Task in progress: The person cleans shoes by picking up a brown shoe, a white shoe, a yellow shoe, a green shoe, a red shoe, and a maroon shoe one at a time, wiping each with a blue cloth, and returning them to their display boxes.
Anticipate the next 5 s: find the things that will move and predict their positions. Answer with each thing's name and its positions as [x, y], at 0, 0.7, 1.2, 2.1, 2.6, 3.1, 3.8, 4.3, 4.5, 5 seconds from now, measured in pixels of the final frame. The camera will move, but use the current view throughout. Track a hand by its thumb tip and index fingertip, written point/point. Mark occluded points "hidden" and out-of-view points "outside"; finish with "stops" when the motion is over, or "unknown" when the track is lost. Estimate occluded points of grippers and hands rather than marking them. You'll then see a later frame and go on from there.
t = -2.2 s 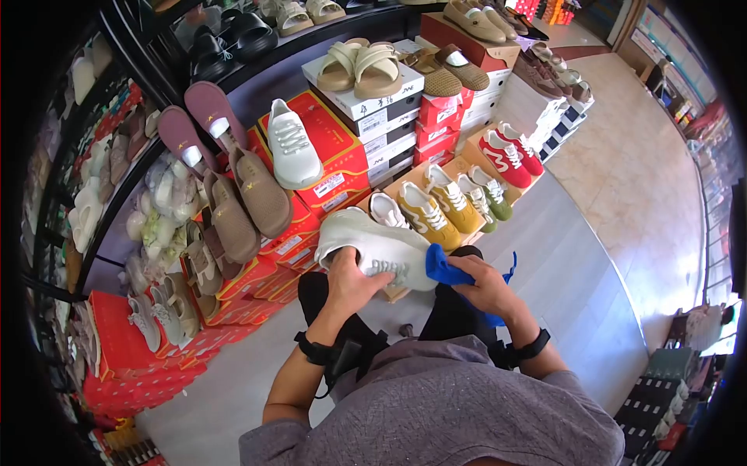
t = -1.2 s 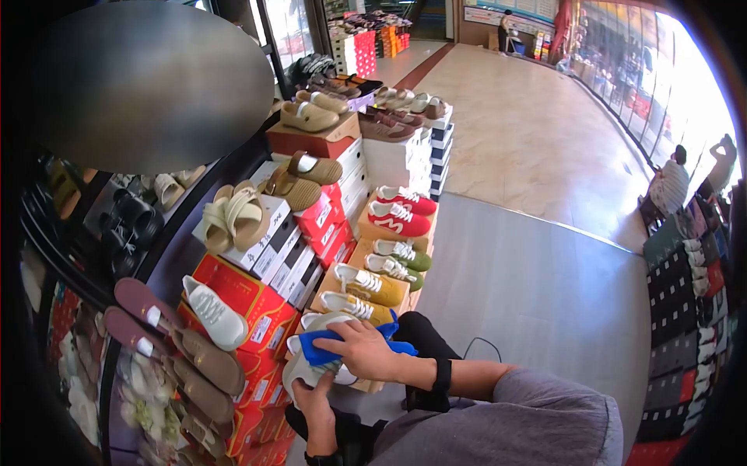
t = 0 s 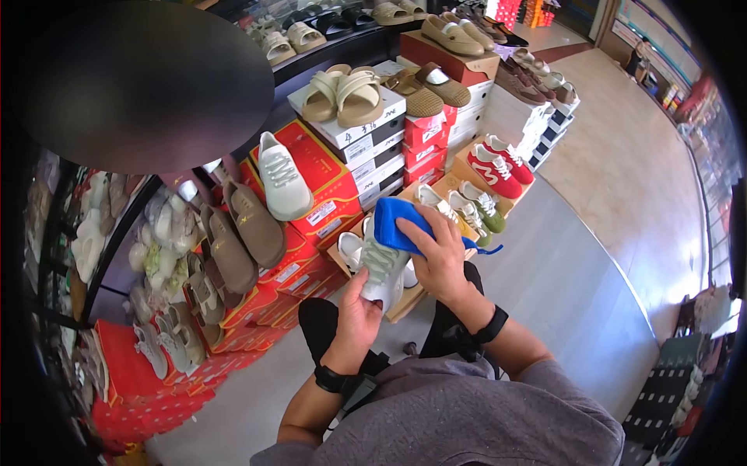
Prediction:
blue cloth: [405, 227] [417, 267] [398, 275] [422, 303] [427, 316] [482, 285] [415, 272] [366, 243] [355, 229] [343, 216]
pale white knit sneaker: [383, 262] [344, 228] [335, 230] [330, 241] [386, 286] [406, 272] [361, 201] [327, 179] [321, 169] [313, 157]
left hand: [361, 267]/[374, 259] [317, 252]/[339, 229] [317, 255]/[340, 236] [304, 257]/[328, 231] [356, 284]/[379, 263] [381, 273]/[382, 259] [359, 190]/[346, 178] [327, 161]/[320, 150] [321, 153]/[314, 136] [283, 153]/[273, 139]
right hand: [418, 249]/[404, 223] [426, 285]/[419, 257] [409, 290]/[394, 265] [417, 274]/[405, 271] [413, 282]/[407, 265] [485, 277]/[466, 252] [418, 248]/[409, 229] [367, 215]/[364, 207] [356, 199]/[355, 195] [347, 187]/[346, 185]

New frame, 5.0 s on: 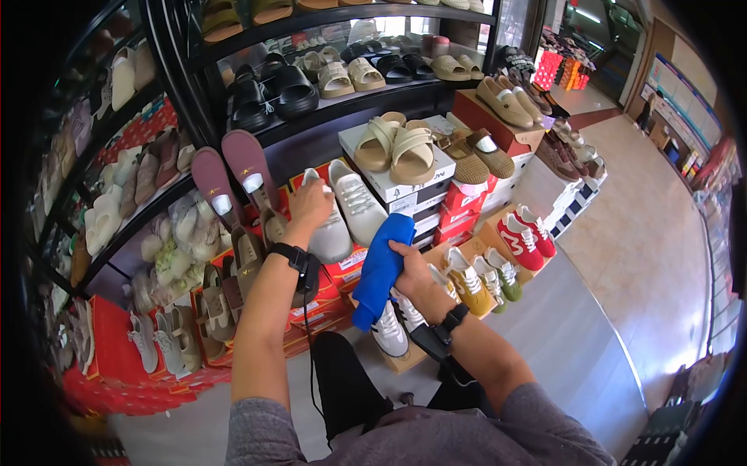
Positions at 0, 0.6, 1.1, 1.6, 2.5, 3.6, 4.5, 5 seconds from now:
blue cloth: [381, 270] [488, 363] [481, 369] [481, 371] [438, 382] [409, 378] [421, 378] [453, 345]
white sneaker with black stripes: [388, 327] [388, 327] [388, 327] [388, 327] [388, 327] [410, 336] [424, 383] [440, 381]
left hand: [331, 194]/[323, 177] [406, 315]/[408, 301] [382, 373]/[377, 364] [380, 374]/[377, 365] [379, 341]/[380, 340] [391, 322]/[380, 316] [391, 348]/[389, 343] [394, 353]/[397, 350]
right hand: [390, 243]/[388, 240] [493, 339]/[481, 341] [487, 346]/[472, 351] [487, 350]/[480, 351] [439, 361]/[431, 364] [414, 357]/[409, 355] [431, 388]/[424, 369] [451, 357]/[448, 337]

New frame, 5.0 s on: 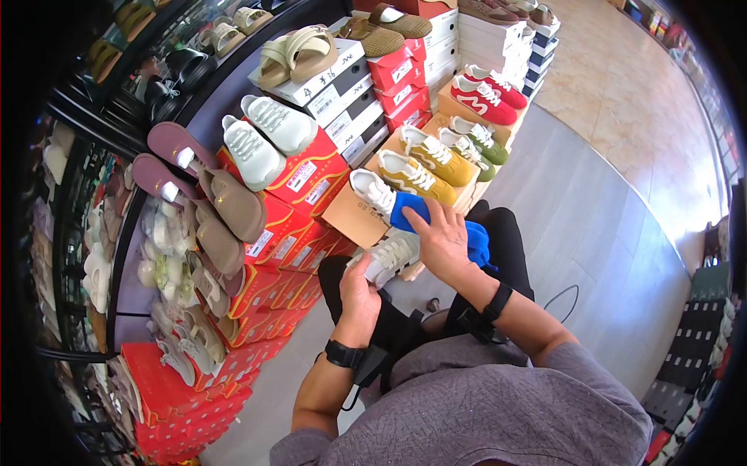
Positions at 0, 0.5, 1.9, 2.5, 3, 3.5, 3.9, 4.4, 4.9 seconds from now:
blue cloth: [423, 219] [425, 239] [411, 290] [436, 248] [426, 262] [431, 280] [397, 276] [392, 278] [427, 252]
white sneaker with black stripes: [391, 256] [391, 257] [364, 199] [354, 234] [386, 255] [352, 229] [350, 221] [355, 218] [359, 212]
left hand: [365, 251]/[370, 248] [364, 258]/[377, 253] [330, 230]/[348, 214] [313, 243]/[333, 224] [345, 236]/[356, 231] [341, 210]/[341, 209] [351, 200]/[349, 205] [358, 203]/[350, 203] [380, 185]/[371, 185]
right hand: [428, 234]/[412, 210] [407, 256]/[389, 240] [404, 259]/[397, 251] [432, 223]/[423, 214] [411, 243]/[406, 220] [429, 252]/[412, 249] [395, 251]/[388, 247] [392, 255]/[387, 249] [433, 227]/[428, 221]

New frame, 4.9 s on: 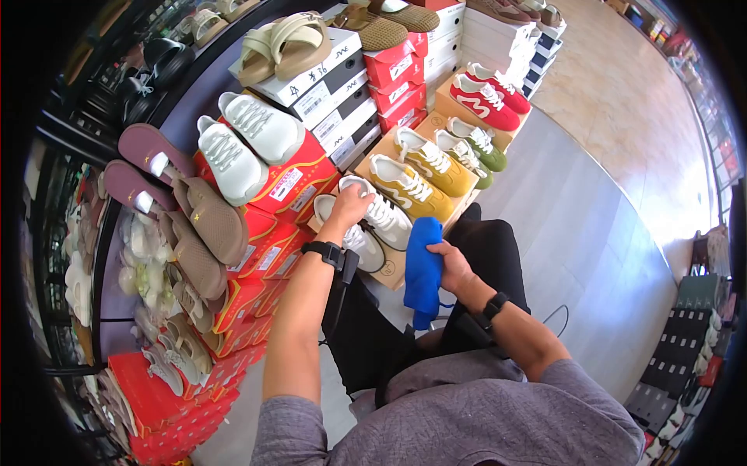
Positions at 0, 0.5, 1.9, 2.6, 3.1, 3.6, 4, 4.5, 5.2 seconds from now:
blue cloth: [423, 270] [417, 265] [434, 284] [438, 262] [446, 216] [412, 281] [416, 311] [454, 288] [473, 286]
white sneaker with black stripes: [379, 213] [387, 209] [394, 275] [433, 263] [403, 245] [386, 222] [381, 213] [391, 242] [416, 281]
left hand: [373, 195]/[362, 194] [384, 204]/[364, 197] [385, 257]/[371, 248] [388, 259]/[395, 256] [362, 259]/[372, 249] [349, 251]/[361, 239] [339, 240]/[350, 223] [339, 259]/[356, 240] [369, 265]/[379, 251]
right hand: [429, 245]/[424, 237] [420, 243]/[416, 236] [449, 301]/[431, 273] [439, 278]/[423, 257] [452, 245]/[450, 213] [430, 298]/[416, 274] [412, 280]/[402, 276] [455, 257]/[439, 248] [471, 271]/[458, 237]

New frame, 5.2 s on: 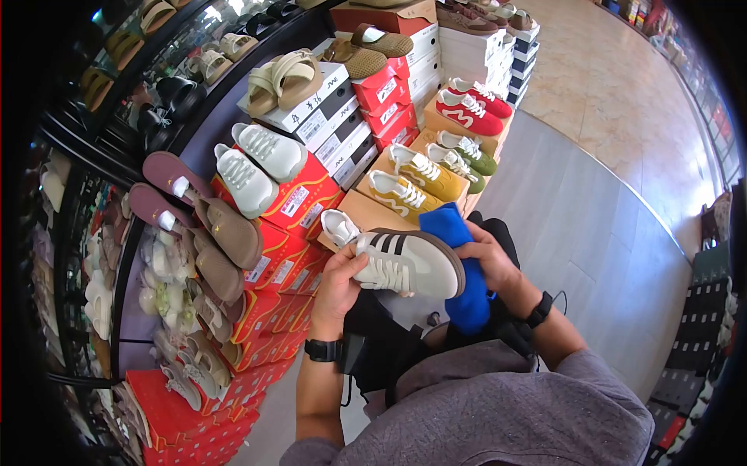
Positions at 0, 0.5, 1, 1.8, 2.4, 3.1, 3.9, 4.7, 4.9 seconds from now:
blue cloth: [461, 266] [445, 285] [428, 260] [481, 235] [479, 240] [463, 226] [474, 204] [458, 226] [458, 227]
white sneaker with black stripes: [406, 263] [395, 237] [381, 226] [377, 220] stops
left hand: [365, 252]/[373, 241] [388, 215]/[385, 217] [377, 208]/[371, 211] [348, 239]/[341, 234] [345, 275]/[336, 272] [337, 270]/[330, 266] [365, 261]/[360, 255] [411, 192]/[396, 191] [413, 188]/[400, 190]
right hand: [456, 251]/[443, 224] [444, 257]/[443, 247] [419, 244]/[425, 226] [478, 207]/[474, 207] [480, 214]/[469, 224] [455, 204]/[446, 213] [466, 189]/[456, 197] [448, 205]/[441, 209] [450, 207]/[444, 209]

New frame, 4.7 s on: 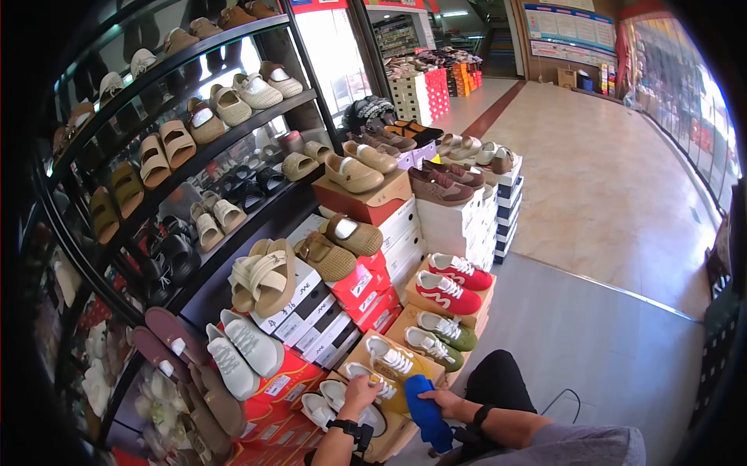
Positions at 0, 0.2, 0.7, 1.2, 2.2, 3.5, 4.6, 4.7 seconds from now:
blue cloth: [427, 412] [428, 414] [435, 409] [389, 372] [421, 382] [420, 404] [438, 417] [436, 409]
yellow sneaker with white laces: [379, 388] [379, 389] [378, 383] [411, 427] [395, 413] [379, 370] [373, 407] [388, 422]
left hand: [383, 384]/[371, 381] [384, 382]/[373, 381] [380, 380]/[372, 382] [400, 425]/[395, 422] [385, 407]/[389, 407] [382, 405]/[380, 388] [339, 416]/[352, 394] [353, 420]/[370, 398]
right hand: [417, 396]/[413, 396] [419, 398]/[416, 396] [429, 396]/[420, 398] [395, 380]/[390, 354] [420, 393]/[407, 379] [416, 425]/[406, 408] [428, 402]/[420, 390] [426, 398]/[420, 386]

